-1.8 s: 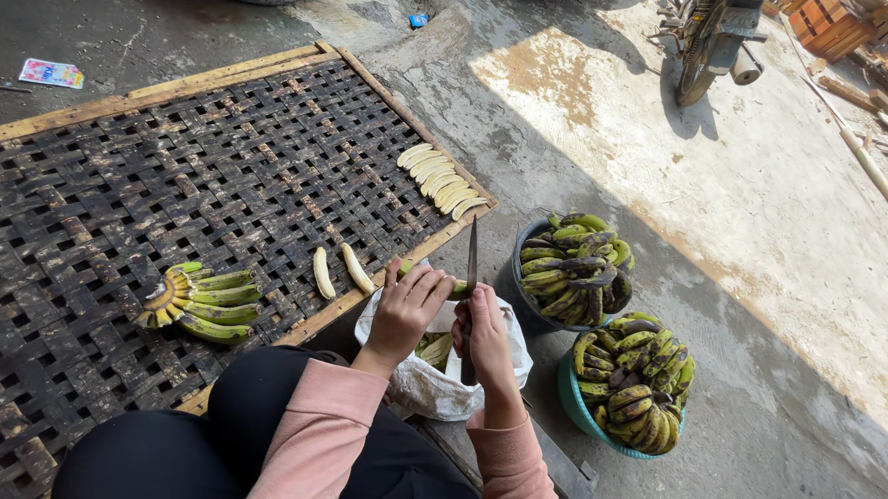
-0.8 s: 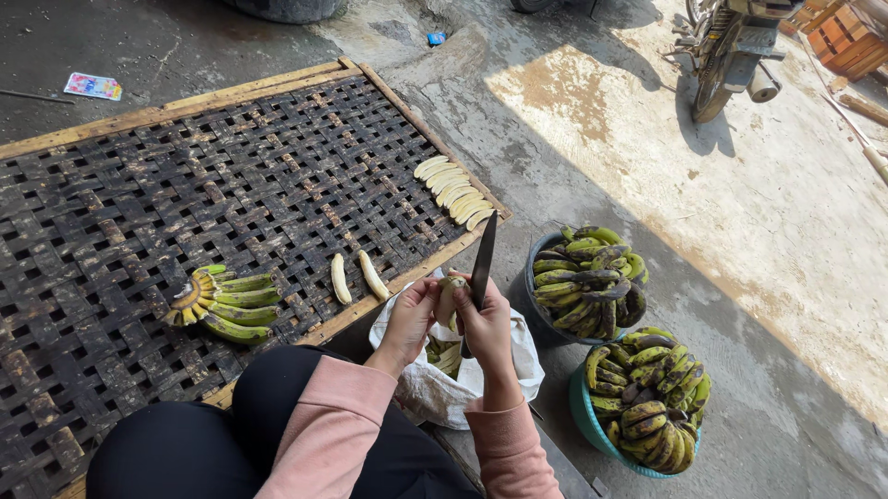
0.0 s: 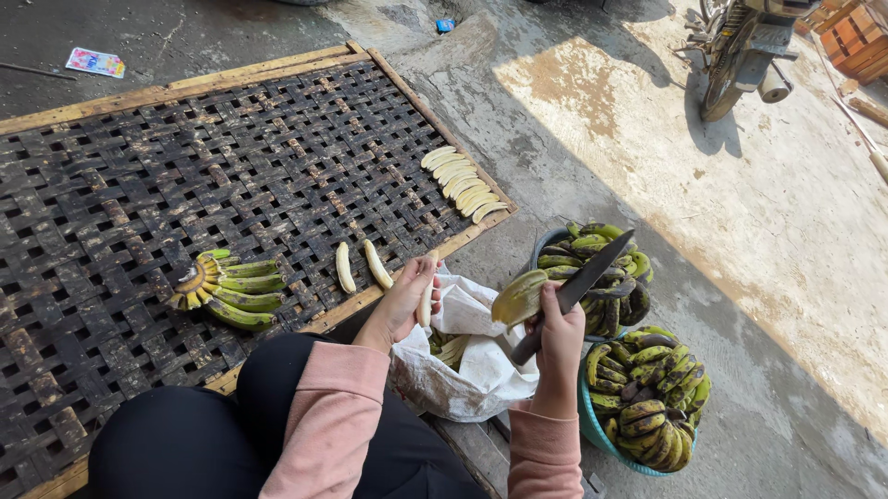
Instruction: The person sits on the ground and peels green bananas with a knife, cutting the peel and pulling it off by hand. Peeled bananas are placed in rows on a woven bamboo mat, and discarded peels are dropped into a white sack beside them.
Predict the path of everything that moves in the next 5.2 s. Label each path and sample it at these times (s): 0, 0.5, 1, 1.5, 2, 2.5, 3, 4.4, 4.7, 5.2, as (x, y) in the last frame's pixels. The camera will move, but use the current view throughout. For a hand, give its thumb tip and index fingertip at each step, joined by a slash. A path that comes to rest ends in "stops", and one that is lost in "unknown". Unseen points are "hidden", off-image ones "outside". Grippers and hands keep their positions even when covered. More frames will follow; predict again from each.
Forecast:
kitchen knife: (576, 288) (402, 307) (395, 306) (397, 293) (376, 248) (450, 272) (507, 318) (469, 276) (480, 295) (486, 294)
small bunch of green bananas: (226, 288) (226, 288) (226, 288) (226, 288) (226, 288) (226, 288) (218, 287) (228, 268) stops
banana: (426, 291) (386, 277) (381, 277) (391, 286) (373, 268) (318, 271) stops
banana peel: (519, 297) (465, 339) (465, 339) (465, 339) hidden hidden hidden hidden hidden hidden
left hand: (430, 264)/(438, 266) (364, 248)/(382, 245) (356, 248)/(375, 246) (379, 255)/(393, 256) (376, 234)/(387, 245) (316, 239)/(305, 219) (256, 345)/(259, 288) (448, 292)/(458, 272) (444, 302)/(449, 277) (421, 272)/(424, 249)
right hand: (549, 287)/(540, 289) (420, 332)/(413, 300) (411, 328)/(404, 298) (407, 305)/(402, 279) (388, 277)/(395, 238) (458, 295)/(480, 256) (509, 338)/(532, 311) (474, 295)/(474, 282) (493, 282)/(469, 306) (469, 304)/(480, 282)

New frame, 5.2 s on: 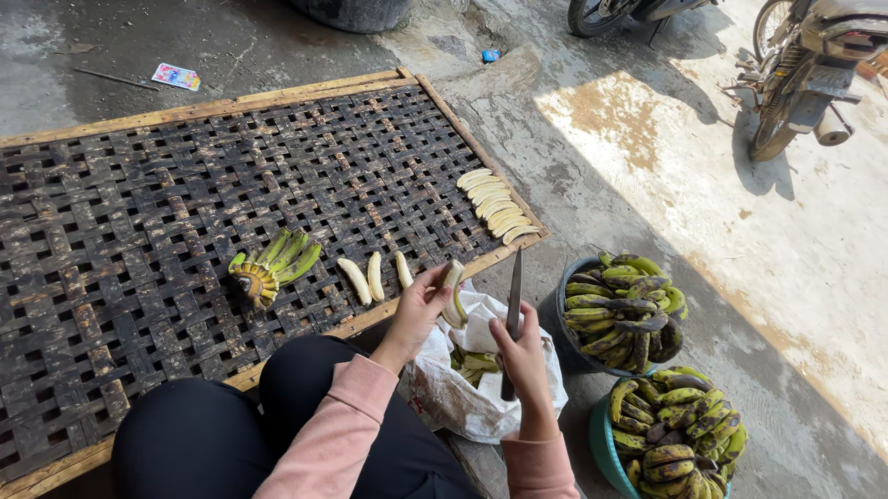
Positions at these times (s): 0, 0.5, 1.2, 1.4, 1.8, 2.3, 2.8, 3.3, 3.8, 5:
kitchen knife: (513, 316) (497, 280) (576, 314) (492, 329) (410, 316) (409, 317) (410, 308) (402, 256) (490, 293) (475, 289)
banana: (452, 292) (458, 298) (428, 279) (420, 277) (393, 284) (391, 284) (406, 296) (403, 270) (362, 244) (362, 244)
banana peel: hidden hidden (526, 311) (475, 361) (475, 361) (475, 361) (475, 361) hidden hidden hidden
left hand: (450, 287)/(454, 266) (446, 274)/(461, 277) (428, 264)/(439, 261) (405, 254)/(414, 239) (359, 254)/(377, 235) (360, 252)/(377, 250) (386, 261)/(400, 263) (413, 248)/(413, 247) (329, 243)/(317, 228) (430, 285)/(442, 263)
right hand: (495, 324)/(508, 303) (472, 293)/(471, 286) (543, 310)/(547, 308) (503, 331)/(496, 305) (423, 337)/(416, 307) (421, 336)/(413, 309) (417, 320)/(411, 293) (417, 284)/(425, 250) (494, 316)/(516, 285) (481, 310)/(483, 277)

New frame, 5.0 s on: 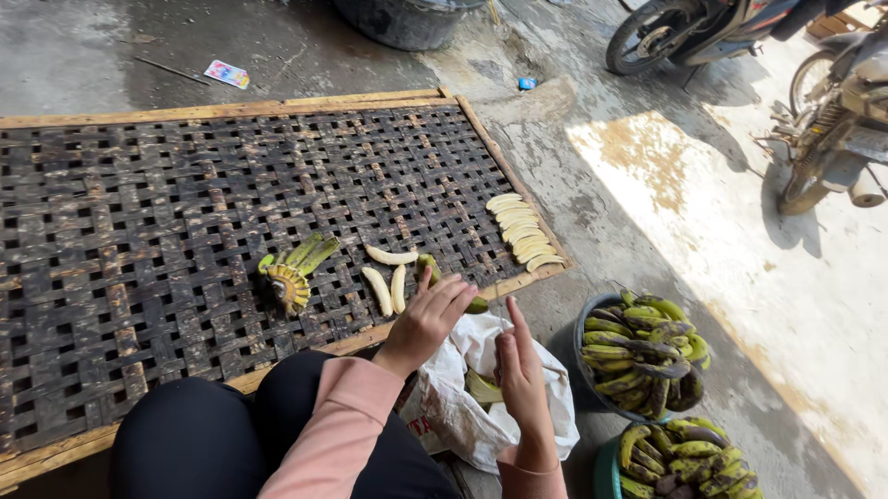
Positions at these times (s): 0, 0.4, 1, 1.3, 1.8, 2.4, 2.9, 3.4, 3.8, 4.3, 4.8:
kitchen knife: (501, 316) (482, 318) (507, 359) (529, 360) (540, 293) (546, 346) (513, 292) (534, 320) (560, 359) (552, 309) (495, 308)
banana: (452, 286) (444, 295) (460, 295) (457, 289) (491, 313) (439, 287) (472, 318) (463, 290) (491, 281) (489, 281) (467, 301)
left hand: (457, 306)/(472, 286) (460, 323)/(470, 305) (453, 293)/(466, 276) (449, 281)/(456, 267) (484, 293)/(500, 293) (408, 263)/(430, 257) (480, 305)/(488, 285) (456, 280)/(471, 282) (478, 294)/(483, 277) (476, 280)/(455, 248) (462, 272)/(465, 268)
right hand: (505, 338)/(510, 304) (488, 340)/(499, 307) (522, 343)/(500, 352) (521, 355)/(530, 339) (514, 302)/(513, 299) (516, 347)/(516, 345) (493, 304)/(488, 303) (522, 308)/(520, 309) (540, 355)/(540, 341) (518, 308)/(541, 284) (475, 315)/(480, 309)

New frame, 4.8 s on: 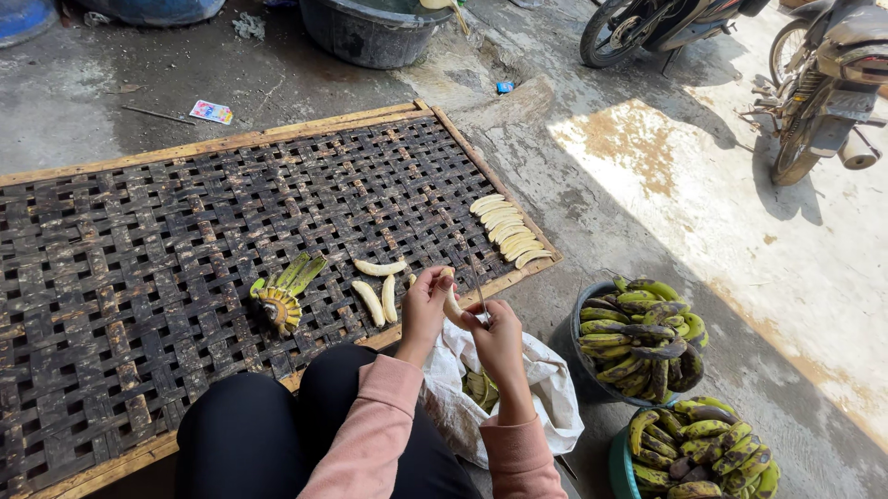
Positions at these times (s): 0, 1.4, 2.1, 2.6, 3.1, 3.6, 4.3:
kitchen knife: (484, 308) (422, 320) (418, 291) (457, 242) (501, 327) (505, 325) (497, 341)
small bunch of green bananas: (284, 295) (284, 295) (284, 295) (284, 295) (277, 295) (262, 299) (261, 307)
banana: (455, 304) (403, 286) (414, 293) (394, 273) (377, 286) stops
left hand: (448, 276)/(451, 272) (375, 260)/(395, 252) (406, 269)/(419, 268) (415, 257)/(405, 256) (316, 260)/(297, 256) (305, 276)/(297, 267) (349, 249)/(335, 239)
right hand: (465, 316)/(469, 310) (436, 339)/(430, 309) (429, 310)/(424, 283) (443, 266)/(450, 228) (504, 345)/(531, 318) (508, 344)/(536, 319) (495, 337)/(507, 313)

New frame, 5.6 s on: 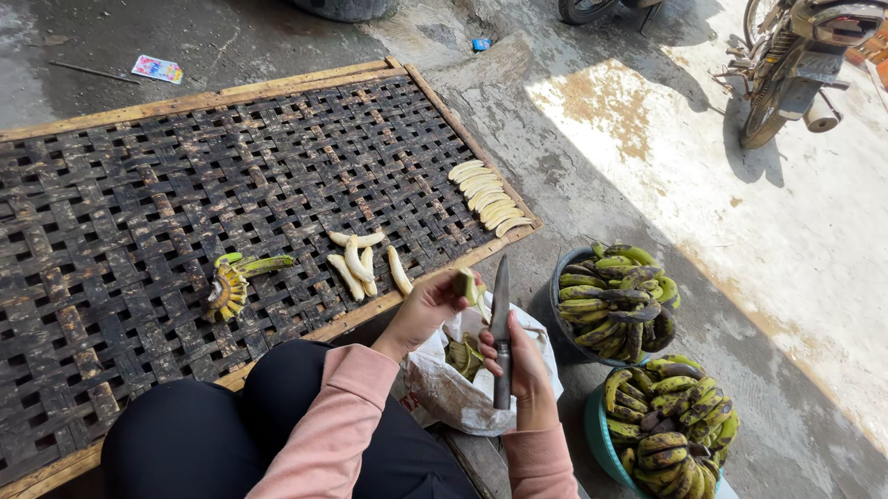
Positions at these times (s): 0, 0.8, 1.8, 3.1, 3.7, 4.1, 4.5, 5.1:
kitchen knife: (501, 330) (519, 284) (515, 304) (373, 150) (158, 246) (144, 254) (154, 245) (199, 195)
banana: (468, 287) (490, 296) (476, 261) hidden outside outside outside hidden
left hand: (467, 296)/(475, 272) (472, 278)/(485, 274) (451, 254)/(453, 249) (231, 145)/(229, 117) (48, 191)/(74, 166) outside/(39, 159) (37, 178)/(90, 167) (163, 175)/(212, 167)
right hand: (516, 313)/(489, 325) (495, 287)/(493, 284) (491, 326)/(510, 303) (332, 160)/(325, 153) (190, 265)/(159, 229) (189, 275)/(155, 232) (197, 262)/(164, 222) (235, 228)/(212, 191)

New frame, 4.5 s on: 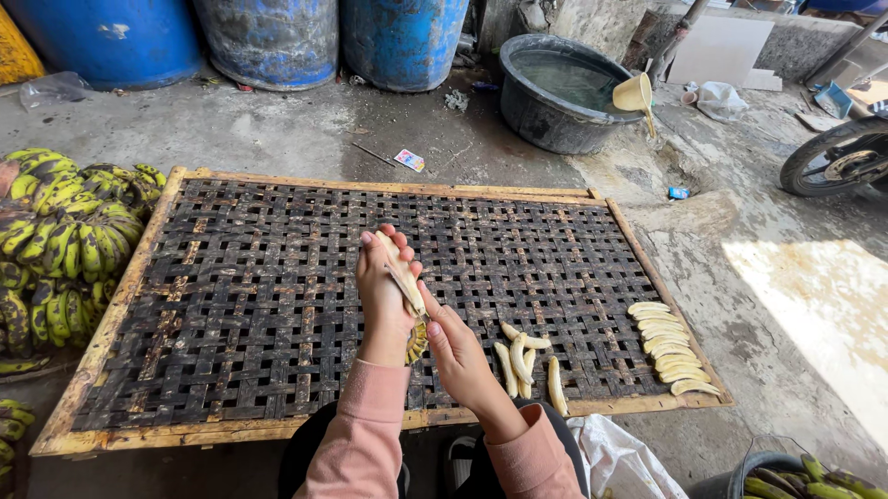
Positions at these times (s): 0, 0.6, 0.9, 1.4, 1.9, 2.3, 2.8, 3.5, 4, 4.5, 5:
kitchen knife: (408, 299) (443, 271) (528, 310) (543, 292) (588, 280) (664, 410) (577, 356) (448, 276) (447, 278) (480, 296) (501, 310)
small bunch of green bananas: (416, 341) (416, 341) (416, 341) (415, 318) (527, 298) (591, 346) outside hidden hidden hidden hidden
banana: (401, 272) (485, 297) (484, 306) (536, 350) stops
banana: hidden hidden hidden (444, 321) (566, 292) (722, 373) (592, 329) (428, 274) (434, 279) (470, 278) (437, 254)
left hand: (363, 231)/(391, 232) (426, 249)/(459, 252) (498, 301)/(483, 291) (425, 324)/(414, 310) (529, 317)/(521, 272) (591, 364)/(605, 329) outside/(699, 455) (434, 277)/(426, 259) (438, 279)/(441, 257) (446, 291)/(465, 266) (432, 259)/(423, 236)
right hand: (429, 323)/(420, 285) (456, 304)/(452, 270) (516, 316)/(534, 272) (521, 314)/(556, 286) (546, 284)/(553, 270) (714, 369)/(700, 364) outside (460, 308)/(471, 269) (455, 302)/(467, 261) (490, 287)/(481, 279) (513, 282)/(496, 310)

